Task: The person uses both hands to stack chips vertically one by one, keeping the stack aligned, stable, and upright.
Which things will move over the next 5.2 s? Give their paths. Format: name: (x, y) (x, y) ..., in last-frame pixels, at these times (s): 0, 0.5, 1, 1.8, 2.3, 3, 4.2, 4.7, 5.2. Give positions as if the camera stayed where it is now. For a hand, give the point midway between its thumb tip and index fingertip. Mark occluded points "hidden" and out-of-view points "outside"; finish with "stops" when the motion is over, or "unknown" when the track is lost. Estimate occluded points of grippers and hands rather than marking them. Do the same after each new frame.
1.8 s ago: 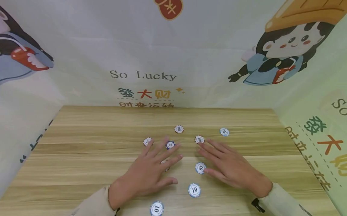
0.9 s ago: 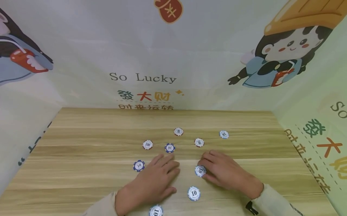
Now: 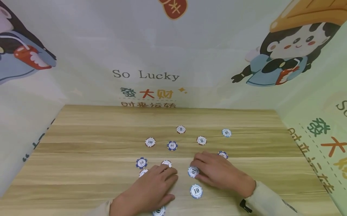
light blue 10 poker chip: (193, 172) (184, 180) (178, 190) stops
light blue 10 poker chip: (196, 191) (196, 191) (196, 191) (196, 191) (197, 191) (197, 191) (193, 189) (186, 188) (180, 188)
left hand: (172, 181) (169, 189) (166, 184) (168, 182) stops
right hand: (187, 166) (178, 175) (175, 183) (180, 180) (189, 183) (190, 186) (187, 184) (180, 184) (176, 183)

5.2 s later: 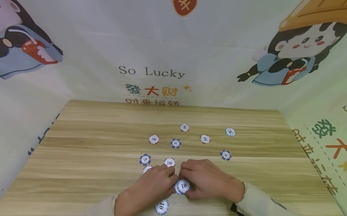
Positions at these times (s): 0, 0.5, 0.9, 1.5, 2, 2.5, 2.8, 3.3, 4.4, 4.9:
light blue 10 poker chip: (162, 206) (162, 206) (162, 206) (162, 206) (162, 206) (162, 206) (162, 206) (161, 206) (163, 208) (169, 209)
right hand: (179, 181) (177, 181) (177, 181) (176, 181) (176, 181) (177, 184) (171, 190) (163, 199) (163, 198) (169, 198)

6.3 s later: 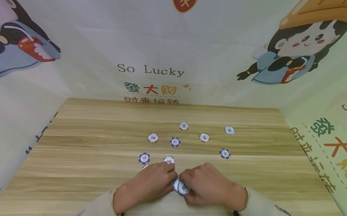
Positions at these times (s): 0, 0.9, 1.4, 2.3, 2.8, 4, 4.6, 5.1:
dark blue 10 poker chip: (225, 154) (225, 154) (225, 154) (225, 154) (225, 154) (225, 153) (224, 154) (215, 158)
right hand: (180, 183) (177, 181) (176, 181) (181, 179) (192, 165) (216, 150) (216, 153) (208, 156)

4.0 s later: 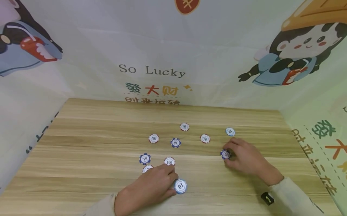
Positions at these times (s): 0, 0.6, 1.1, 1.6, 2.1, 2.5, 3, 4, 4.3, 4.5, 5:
dark blue 10 poker chip: (226, 154) (225, 155) (216, 159) (204, 168) (194, 176) (188, 180) (183, 184) (181, 185) stops
right hand: (217, 151) (217, 154) (208, 157) (198, 164) (188, 173) (182, 176) (178, 179) (175, 180) (175, 181) (175, 180) (178, 174)

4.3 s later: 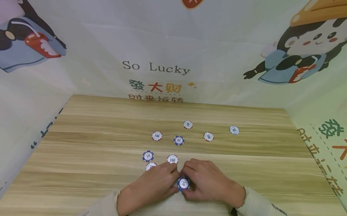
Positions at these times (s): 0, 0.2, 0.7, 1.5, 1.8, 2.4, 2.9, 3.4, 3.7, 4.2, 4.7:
right hand: (178, 179) (178, 178) (182, 172) (194, 155) (200, 149) (210, 139) (218, 133) (222, 129) (223, 129) (224, 128) (223, 131)

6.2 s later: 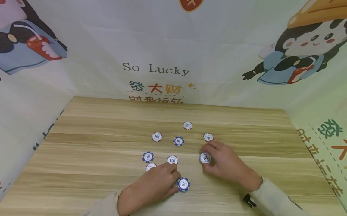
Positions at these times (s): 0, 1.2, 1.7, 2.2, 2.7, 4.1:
light blue 10 poker chip: (205, 158) (189, 177) (185, 182) stops
right hand: (197, 153) (182, 171) (178, 176) (177, 177) (176, 177) (193, 152)

